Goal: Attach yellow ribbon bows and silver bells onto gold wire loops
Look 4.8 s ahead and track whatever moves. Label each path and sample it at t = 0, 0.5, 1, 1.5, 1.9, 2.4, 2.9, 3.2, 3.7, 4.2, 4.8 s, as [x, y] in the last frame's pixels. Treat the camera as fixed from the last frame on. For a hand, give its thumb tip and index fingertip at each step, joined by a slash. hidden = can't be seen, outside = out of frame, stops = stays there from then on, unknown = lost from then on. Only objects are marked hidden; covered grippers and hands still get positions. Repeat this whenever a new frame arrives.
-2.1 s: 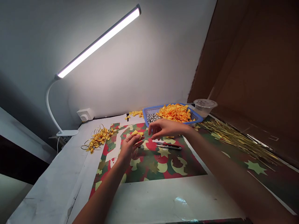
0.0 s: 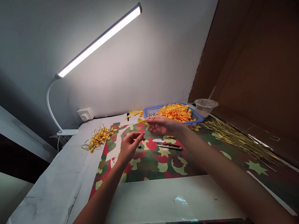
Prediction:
yellow ribbon bow: [144, 123] [148, 114] [144, 122] [139, 132] [140, 131] [140, 133] [142, 134] [142, 134] [143, 136] [145, 142] [146, 142]
gold wire loop: hidden hidden [128, 125] hidden hidden hidden hidden hidden hidden [128, 127] [117, 126]
left hand: [143, 135]/[144, 136] [145, 139]/[147, 139] [133, 131]/[132, 129] [138, 134]/[137, 133] [138, 134]/[138, 135] [137, 134]/[138, 135] [139, 136]/[139, 135] [140, 135]/[140, 135] [140, 134]/[139, 137] [131, 127]/[131, 130] [119, 125]/[117, 127]
right hand: [145, 122]/[147, 121] [150, 114]/[150, 114] [145, 120]/[148, 122] [140, 130]/[142, 134] [140, 132]/[143, 137] [141, 133]/[144, 137] [141, 131]/[144, 135] [141, 131]/[144, 135] [141, 134]/[144, 138] [149, 138]/[150, 142] [151, 139]/[147, 141]

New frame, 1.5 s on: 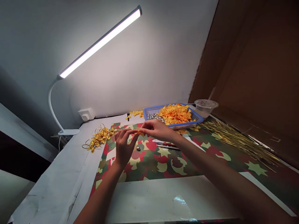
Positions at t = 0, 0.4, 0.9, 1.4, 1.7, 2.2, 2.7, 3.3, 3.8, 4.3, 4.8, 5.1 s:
yellow ribbon bow: [139, 132] [140, 131] [140, 133] [142, 134] [142, 134] [143, 136] [145, 142] [146, 142] [149, 146] [153, 150] [155, 153] [154, 156]
gold wire loop: hidden hidden hidden hidden hidden hidden [128, 127] [117, 126] [118, 129] [120, 131] [151, 164] [158, 168]
left hand: [138, 134]/[137, 133] [138, 134]/[138, 135] [137, 134]/[138, 135] [139, 136]/[139, 135] [140, 135]/[140, 135] [140, 134]/[139, 137] [131, 127]/[131, 131] [119, 125]/[117, 127] [120, 127]/[115, 127] [130, 129]/[127, 129] [155, 166]/[151, 177] [162, 173]/[158, 184]
right hand: [140, 130]/[142, 134] [140, 132]/[143, 137] [141, 133]/[144, 137] [141, 132]/[144, 136] [141, 131]/[144, 135] [141, 134]/[144, 138] [149, 138]/[150, 142] [151, 139]/[147, 141] [153, 145]/[150, 149] [157, 148]/[156, 152] [160, 156]/[160, 159] [159, 156]/[159, 162]

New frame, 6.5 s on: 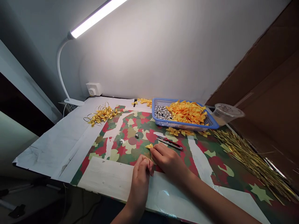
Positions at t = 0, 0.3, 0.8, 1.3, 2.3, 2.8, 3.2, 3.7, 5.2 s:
yellow ribbon bow: [149, 147] [149, 147] [147, 150] [150, 157] [148, 160] [151, 163] stops
gold wire loop: [151, 159] [144, 158] [142, 158] [140, 161] [138, 167] hidden hidden hidden hidden
left hand: [149, 157]/[148, 170] [143, 155]/[143, 167] [140, 153]/[139, 163] [147, 161]/[148, 160] [146, 163]/[149, 165] [146, 165]/[150, 168] [147, 167]/[150, 169] [150, 165]/[151, 171] [150, 165]/[151, 170]
right hand: [153, 151]/[153, 159] [153, 151]/[153, 158] [152, 152]/[151, 157] [153, 156]/[150, 158] [154, 165]/[152, 163] [156, 164]/[152, 164] [159, 161]/[155, 163] stops

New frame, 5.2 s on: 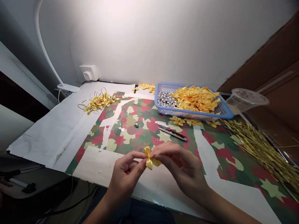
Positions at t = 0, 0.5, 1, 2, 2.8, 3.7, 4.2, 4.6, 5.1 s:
left hand: [147, 159]/[148, 162] [147, 157]/[147, 162] [147, 158]/[145, 161] [145, 157]/[143, 168] [147, 156]/[143, 167] [148, 159]/[148, 166] [149, 159]/[148, 166] [147, 158]/[146, 169] [144, 159]/[138, 176]
right hand: [160, 156]/[155, 157] [159, 156]/[154, 157] [158, 159]/[151, 160] [162, 161]/[154, 158] [162, 158]/[156, 156] [161, 155]/[156, 155] [162, 156]/[156, 155] [162, 155]/[158, 154] [159, 162]/[152, 159]

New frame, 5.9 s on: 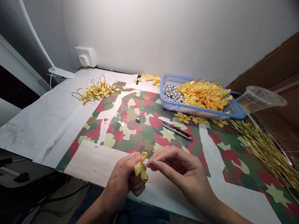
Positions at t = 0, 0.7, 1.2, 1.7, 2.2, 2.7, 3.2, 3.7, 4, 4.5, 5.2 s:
yellow ribbon bow: [142, 167] [150, 160] [151, 160] [153, 158] [154, 161] [154, 162] [149, 152] [149, 154] [149, 155] [150, 155] [146, 154]
gold wire loop: [144, 179] [150, 181] [150, 179] [143, 173] [137, 167] [136, 167] [137, 161] [142, 163] [143, 162] [143, 165] [145, 147]
left hand: [142, 154]/[137, 173] [147, 159]/[152, 173] [149, 159]/[147, 172] [150, 158]/[149, 164] [151, 161]/[151, 167] [152, 160]/[147, 169] [147, 153]/[145, 161] [148, 159]/[149, 167] [149, 159]/[150, 166] [148, 160]/[148, 168] [143, 159]/[141, 160]
right hand: [155, 163]/[155, 165] [167, 163]/[163, 164] [167, 168]/[159, 170] [167, 161]/[164, 163] [169, 165]/[165, 168] [166, 164]/[162, 168] [154, 161]/[154, 158] [153, 156]/[154, 165] [153, 158]/[155, 167] [153, 152]/[155, 158] [157, 162]/[154, 160]

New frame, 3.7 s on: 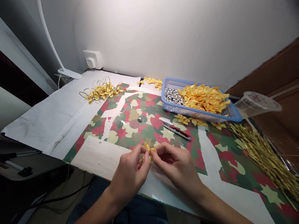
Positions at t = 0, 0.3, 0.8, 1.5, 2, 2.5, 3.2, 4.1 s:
gold wire loop: [143, 158] [144, 156] [144, 160] [146, 143] [144, 143] hidden hidden hidden
left hand: [149, 154]/[149, 161] [149, 155]/[150, 161] [148, 155]/[148, 163] [144, 154]/[142, 154] [137, 152]/[144, 154] [138, 154]/[142, 154] [144, 156]/[142, 150] [145, 158]/[145, 160]
right hand: [153, 152]/[154, 160] [153, 153]/[155, 162] [153, 147]/[155, 154] [157, 156]/[154, 153] [156, 156]/[153, 154] [160, 158]/[152, 157] [157, 158]/[150, 159] [155, 157]/[152, 161]

